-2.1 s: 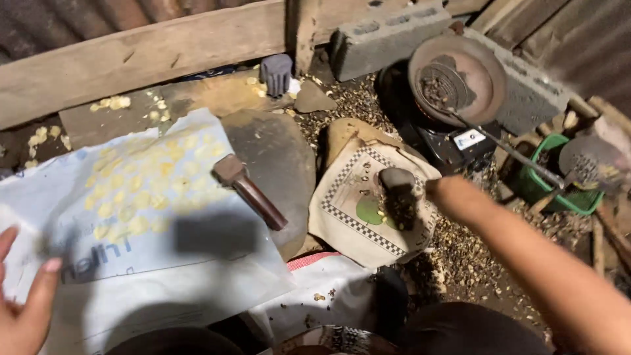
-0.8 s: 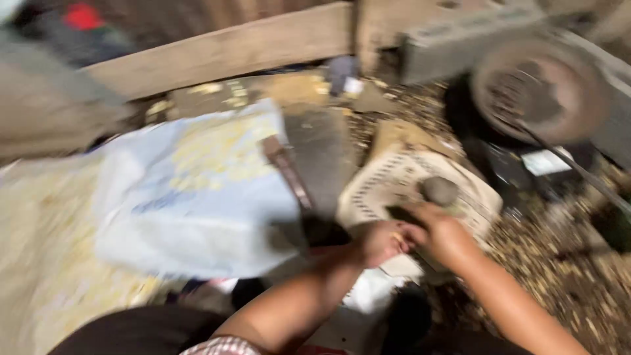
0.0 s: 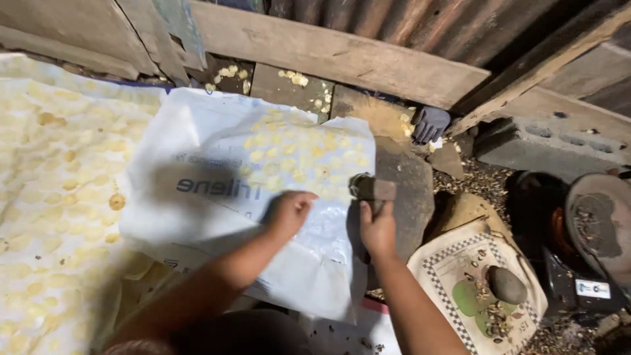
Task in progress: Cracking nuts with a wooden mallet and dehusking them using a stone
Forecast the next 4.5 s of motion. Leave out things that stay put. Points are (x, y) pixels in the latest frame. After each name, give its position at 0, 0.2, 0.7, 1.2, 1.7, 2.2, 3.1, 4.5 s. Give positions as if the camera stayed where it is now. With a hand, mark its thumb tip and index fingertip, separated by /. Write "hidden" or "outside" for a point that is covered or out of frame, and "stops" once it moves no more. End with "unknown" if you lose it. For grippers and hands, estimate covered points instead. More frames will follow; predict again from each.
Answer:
wooden-handled mallet: (376, 202) (392, 203) (423, 202) (379, 188) (402, 183) (364, 185) (342, 190) (385, 194)
pale blue Trilene plastic sheet: (246, 197) (246, 197) (235, 191) (240, 187) (240, 189) (241, 192) (245, 194) (260, 187)
left hand: (307, 204)/(315, 197) (316, 200)/(323, 191) (350, 196)/(345, 190) (330, 191)/(335, 184) (340, 192)/(335, 187) (312, 207)/(313, 200) (301, 191)/(304, 184) (323, 195)/(314, 163)
right hand: (368, 203)/(381, 204) (385, 205)/(396, 212) (412, 200)/(408, 214) (376, 190)/(394, 187) (387, 188)/(398, 196) (355, 192)/(374, 196) (334, 199)/(353, 201) (378, 196)/(395, 205)

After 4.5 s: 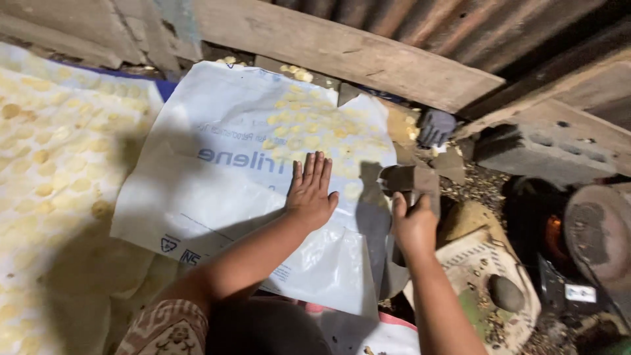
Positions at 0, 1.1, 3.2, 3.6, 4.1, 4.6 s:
wooden-handled mallet: (408, 196) (447, 204) stops
round grey stone: (505, 293) (505, 293) (505, 293) (514, 263) (525, 315) (482, 289)
pale blue Trilene plastic sheet: (266, 182) (295, 165) stops
left hand: (337, 194)/(327, 159) (195, 214)/(204, 204) (502, 282)/(495, 270) (468, 255)/(475, 263) (469, 283)/(478, 277) (468, 279)/(474, 271)
right hand: (396, 197)/(412, 205) (458, 287)/(466, 267) (580, 209)/(574, 210) (508, 274)/(508, 257) (527, 317)/(528, 298) (488, 298)/(494, 277)

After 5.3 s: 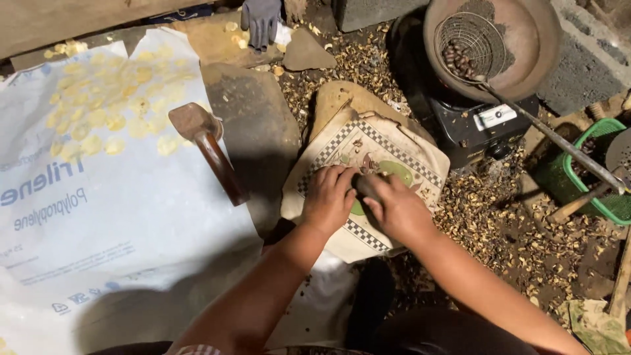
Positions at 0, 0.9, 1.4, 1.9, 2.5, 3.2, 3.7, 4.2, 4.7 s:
round grey stone: (369, 186) (369, 183) (372, 179) (372, 183) (365, 192) (374, 173) (377, 181) (373, 175) (369, 177)
left hand: (354, 189)/(355, 172) (356, 188)/(354, 172) (339, 187)/(341, 177) (356, 187)/(355, 170) (347, 191)/(345, 184) (345, 190)/(342, 180) (355, 189)/(353, 180) (337, 187)/(339, 178) (342, 191)/(336, 173)
right hand: (369, 199)/(371, 173) (368, 198)/(370, 171) (370, 187)/(377, 167) (373, 199)/(374, 173) (367, 206)/(366, 180) (371, 182)/(380, 164) (378, 196)/(382, 169) (372, 185)/(379, 165) (368, 193)/(373, 166)

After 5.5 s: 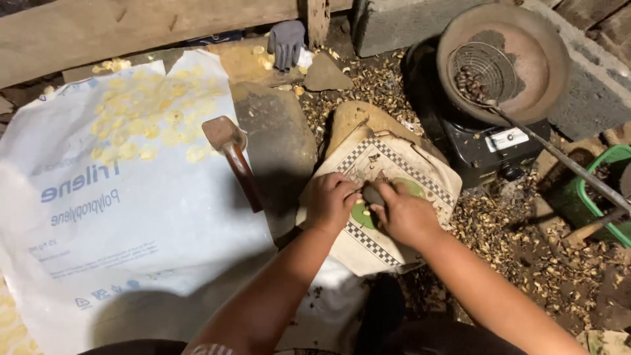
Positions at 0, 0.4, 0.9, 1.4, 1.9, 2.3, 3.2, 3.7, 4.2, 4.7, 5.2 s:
round grey stone: (374, 194) (367, 185) (360, 194) (364, 182) (359, 186) (397, 168) (402, 162) (379, 185) (420, 174) (435, 174) (435, 174)
left hand: (356, 193)/(354, 187) (342, 194)/(345, 188) (344, 193)/(343, 170) (358, 212)/(343, 180) (354, 210)/(342, 180) (350, 201)/(351, 182) (362, 209)/(359, 203) (367, 207)/(365, 189) (345, 190)/(342, 186) (353, 196)/(359, 192) (346, 181)/(354, 181)
right hand: (374, 204)/(379, 184) (369, 196)/(371, 171) (364, 205)/(364, 181) (368, 194)/(369, 169) (361, 200)/(363, 176) (401, 194)/(392, 166) (401, 178)/(396, 149) (372, 196)/(377, 178) (409, 183)/(409, 169) (409, 193)/(402, 184) (401, 224)/(405, 217)

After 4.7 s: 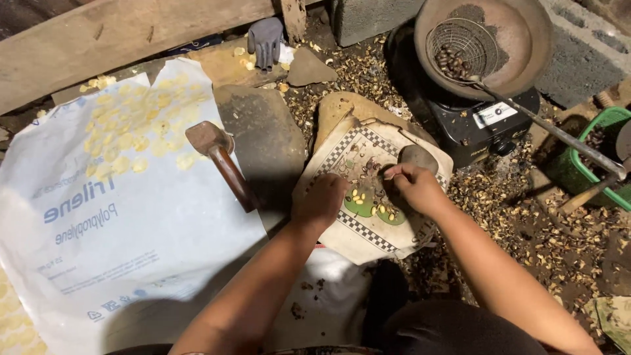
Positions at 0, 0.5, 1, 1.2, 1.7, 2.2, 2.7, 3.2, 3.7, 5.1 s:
wooden-handled mallet: (221, 160) (221, 160) (221, 160) (221, 160) (221, 160) (221, 160) (221, 160) (221, 160) (227, 153) (163, 167)
pale blue Trilene plastic sheet: (132, 205) (132, 205) (132, 205) (132, 205) (132, 205) (132, 205) (132, 205) (132, 205) (132, 205) (119, 230)
handful of nuts: (368, 203) (368, 203) (368, 203) (368, 203) (340, 202) (342, 204) (336, 192) (330, 200) hidden hidden
left hand: (341, 194)/(347, 190) (333, 180)/(341, 179) (348, 196)/(354, 196) (346, 199)/(348, 197) (335, 185)/(342, 191) (339, 186)/(353, 188) (329, 177)/(342, 181) (341, 170)/(352, 175) (149, 180)/(157, 176) (153, 197)/(148, 193)
right hand: (394, 187)/(387, 178) (393, 218)/(396, 211) (383, 218)/(385, 211) (370, 217)/(372, 211) (361, 205)/(360, 195) (375, 191)/(373, 185) (375, 199)/(375, 191) (354, 189)/(354, 157) (237, 168)/(256, 156) (173, 177)/(195, 167)

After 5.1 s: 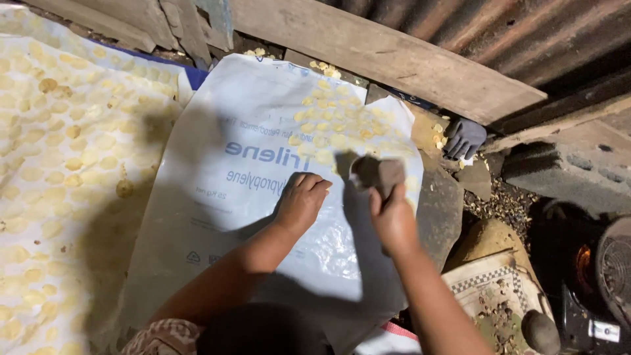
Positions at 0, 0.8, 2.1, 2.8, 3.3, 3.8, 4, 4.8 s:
wooden-handled mallet: (383, 189) (379, 188) (388, 177) (336, 186) (325, 175) (331, 175) (357, 238) (513, 250)
pale blue Trilene plastic sheet: (276, 195) (277, 194) (268, 201) (274, 199) (275, 196) (274, 199) (278, 204) (294, 190)
left hand: (328, 193)/(329, 187) (324, 191)/(324, 182) (313, 189)/(311, 182) (299, 187)/(300, 183) (294, 180)/(293, 180) (299, 195)/(295, 174) (301, 205)/(304, 197) (403, 215)/(400, 207)
right hand: (368, 196)/(386, 199) (362, 192)/(375, 199) (367, 178)/(381, 175) (333, 193)/(351, 191) (322, 181)/(337, 181) (324, 184)/(342, 182) (351, 247)/(370, 235) (482, 247)/(480, 262)

